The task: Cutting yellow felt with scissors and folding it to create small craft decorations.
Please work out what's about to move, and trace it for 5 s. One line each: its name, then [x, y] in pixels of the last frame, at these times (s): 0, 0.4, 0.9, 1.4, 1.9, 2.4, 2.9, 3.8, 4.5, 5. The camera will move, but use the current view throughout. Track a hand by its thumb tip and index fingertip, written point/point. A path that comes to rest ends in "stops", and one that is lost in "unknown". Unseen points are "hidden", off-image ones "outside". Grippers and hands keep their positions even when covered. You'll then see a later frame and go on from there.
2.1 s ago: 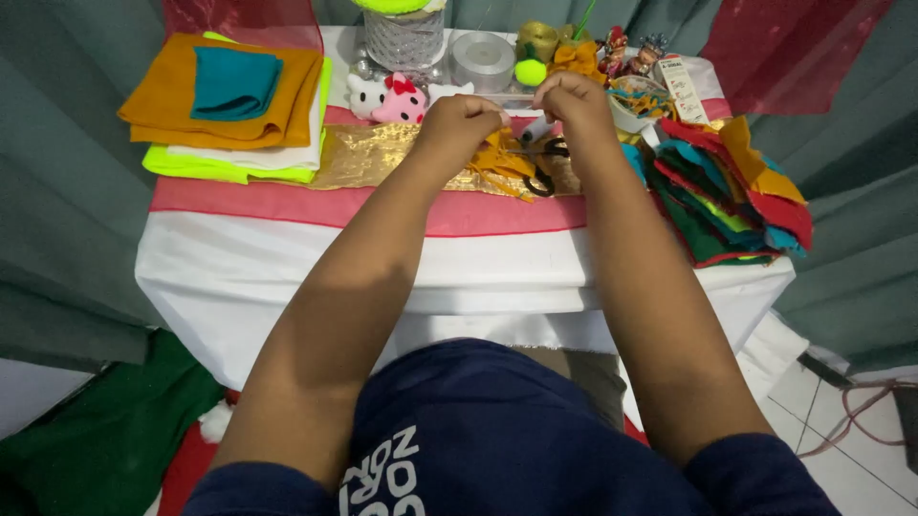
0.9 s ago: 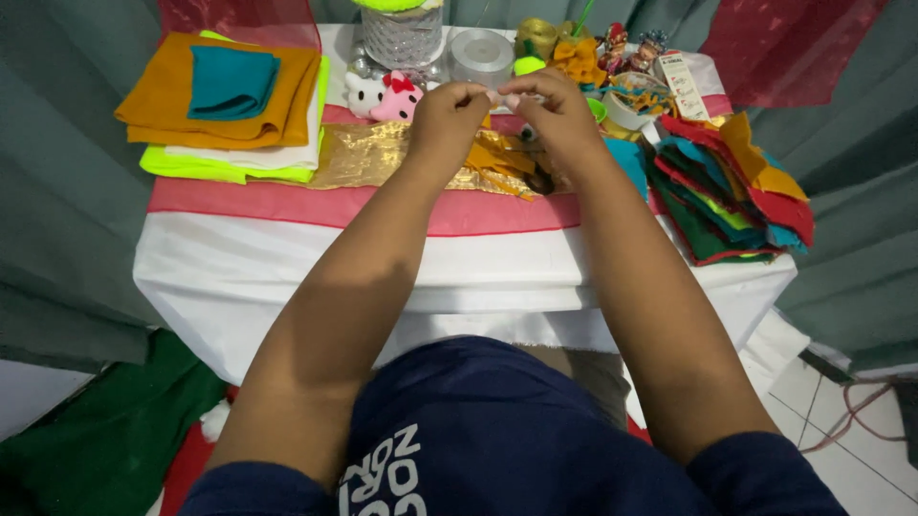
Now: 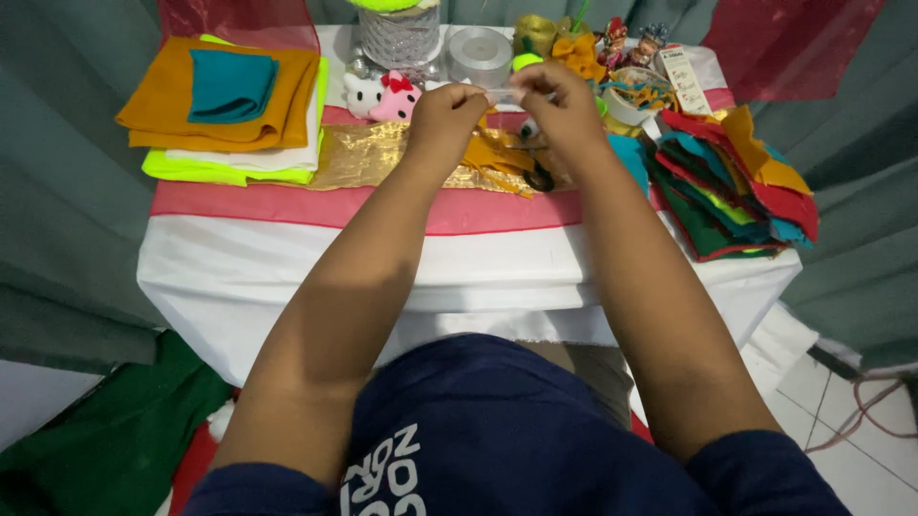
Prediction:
small yellow felt bow: [482, 120] [493, 125] [479, 113] [468, 109] [466, 110] [473, 114] [480, 117] [479, 112] [473, 106] [467, 101]
left hand: [489, 98]/[488, 117] [497, 108]/[501, 121] [482, 95]/[491, 105] [471, 84]/[479, 98] [461, 80]/[471, 84] [465, 78]/[478, 81] [484, 90]/[492, 95] [478, 94]/[486, 101] [450, 90]/[461, 96] [457, 72]/[464, 77]
right hand: [515, 93]/[511, 82] [517, 94]/[516, 99] [536, 74]/[534, 85] [519, 91]/[521, 102] [552, 67]/[554, 72] [490, 100]/[475, 74] [501, 86]/[497, 87] [502, 84]/[514, 101] [516, 80]/[520, 86] [475, 129]/[460, 102]

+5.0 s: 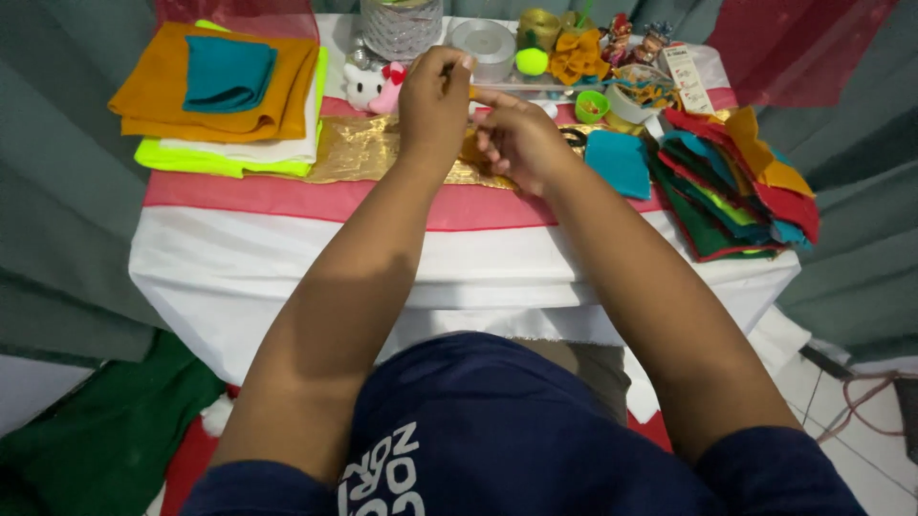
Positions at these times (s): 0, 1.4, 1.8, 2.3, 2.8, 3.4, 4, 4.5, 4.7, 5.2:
small yellow felt bow: [473, 93] [480, 118] [485, 120] [483, 119] hidden hidden [484, 121] [485, 121] [477, 109] [479, 109]
left hand: [464, 63]/[471, 69] [475, 86]/[486, 95] [483, 94]/[493, 102] [485, 91]/[491, 102] [478, 86]/[486, 93] [480, 91]/[490, 98] [480, 93]/[495, 95] [484, 100]/[494, 110] [480, 86]/[491, 96] [487, 84]/[495, 88]
right hand: [480, 122]/[465, 95] [513, 74]/[507, 66] [512, 82]/[506, 65] [530, 98]/[529, 79] [507, 103]/[510, 79] [504, 98]/[505, 74] [520, 101]/[509, 68] [527, 107]/[511, 64] [527, 95]/[510, 67] [492, 91]/[492, 88]

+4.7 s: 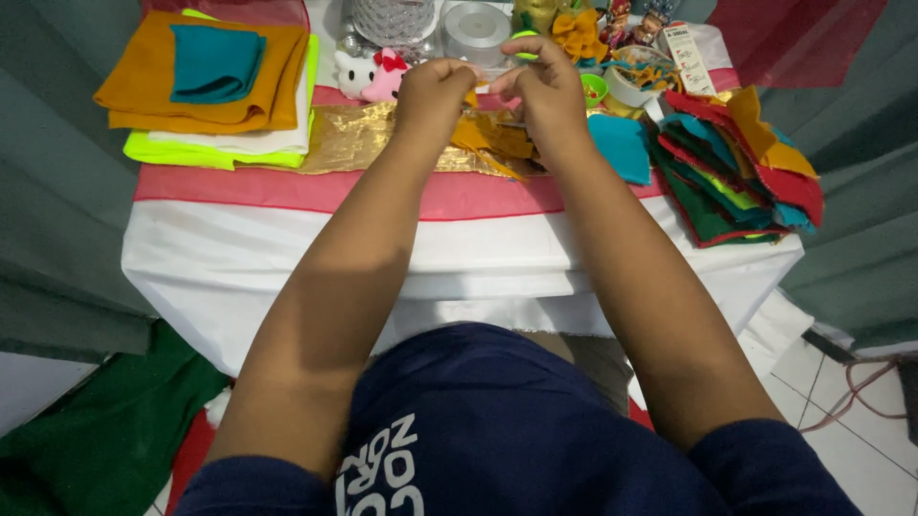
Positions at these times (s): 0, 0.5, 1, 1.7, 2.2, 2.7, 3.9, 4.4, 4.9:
small yellow felt bow: [470, 96] [472, 96] [475, 97] [478, 100] [487, 108] stops
left hand: [473, 72]/[484, 82] [480, 70]/[488, 74] [484, 74]/[496, 65] [488, 71]/[495, 63] [497, 82]/[502, 67] [496, 74]/[500, 68] [491, 76]/[499, 76] stops
right hand: [521, 80]/[503, 51] [485, 78]/[485, 74] [511, 72]/[501, 74] [495, 76]/[495, 74] [499, 85]/[495, 88] [516, 80]/[518, 79] [525, 70]/[521, 65] [513, 72]/[502, 73] [505, 78]/[508, 87]

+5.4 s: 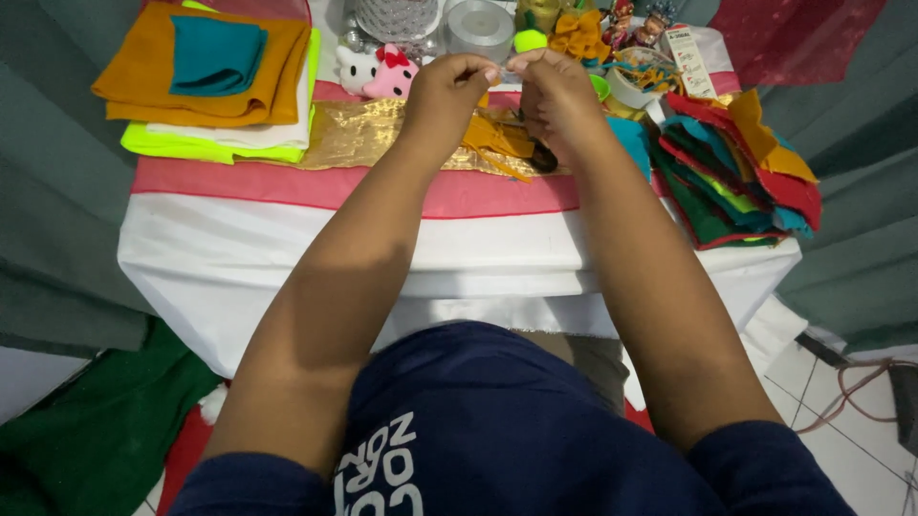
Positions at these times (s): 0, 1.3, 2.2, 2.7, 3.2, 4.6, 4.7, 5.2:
small yellow felt bow: [485, 97] [485, 102] [481, 96] [475, 76] [477, 67] [475, 60] [478, 58] [492, 72]
left hand: [493, 72]/[499, 74] [500, 74]/[504, 77] [493, 65]/[501, 67] [477, 56]/[483, 56] [466, 50]/[471, 53] [448, 56]/[454, 46] [453, 58]/[460, 47] [486, 49]/[485, 47]
right hand: [518, 62]/[514, 69] [514, 61]/[515, 67] [529, 43]/[489, 49] [500, 71]/[498, 78] [500, 81]/[497, 86] [501, 76]/[494, 77] [509, 72]/[498, 69] [509, 56]/[510, 66]

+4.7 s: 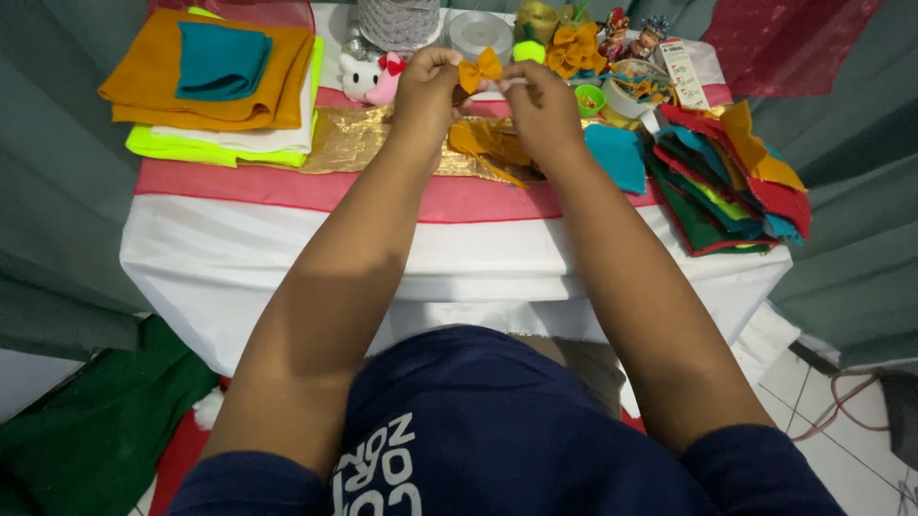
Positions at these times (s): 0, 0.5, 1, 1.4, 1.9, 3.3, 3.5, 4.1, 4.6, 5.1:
small yellow felt bow: [479, 70] [493, 84] [494, 86] [494, 81] [498, 70] [494, 79] [489, 82] [486, 78] [470, 71] [476, 75]
left hand: [456, 70]/[462, 59] [487, 62]/[487, 59] [485, 71]/[485, 74] [485, 69]/[487, 72] [499, 80]/[483, 54] [475, 73]/[476, 67] [472, 74]/[485, 70] [460, 68]/[471, 73] [446, 59]/[456, 62] [454, 62]/[460, 68]
right hand: [510, 84]/[499, 81] [509, 69]/[510, 78] [508, 72]/[513, 87] [495, 79]/[511, 96] [504, 72]/[516, 85] [506, 84]/[498, 78] [505, 87]/[496, 74] [509, 84]/[504, 76] [500, 82]/[503, 95] [505, 83]/[499, 81]

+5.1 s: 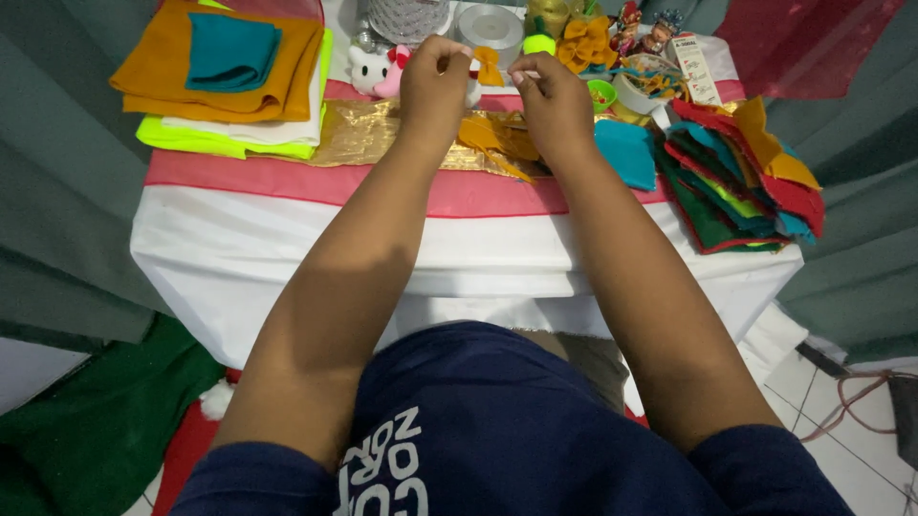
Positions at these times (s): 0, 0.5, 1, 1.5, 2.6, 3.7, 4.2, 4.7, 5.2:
small yellow felt bow: [488, 66] [500, 85] [495, 89] [493, 114] [489, 122] [486, 126] [496, 123] [507, 123] [499, 124]
left hand: [465, 53]/[471, 58] [487, 60]/[475, 78] [493, 57]/[488, 72] [505, 86]/[511, 88] [505, 87]/[513, 79] [497, 87]/[505, 76] [501, 95]/[509, 87] [510, 87]/[517, 77] [503, 80]/[508, 72]
right hand: [516, 74]/[510, 73] [508, 94]/[512, 99] [498, 107]/[499, 108] [519, 92]/[513, 87] [542, 70]/[541, 64] [507, 92]/[508, 93] [535, 79]/[525, 82] [547, 70]/[542, 69] [518, 91]/[516, 73]

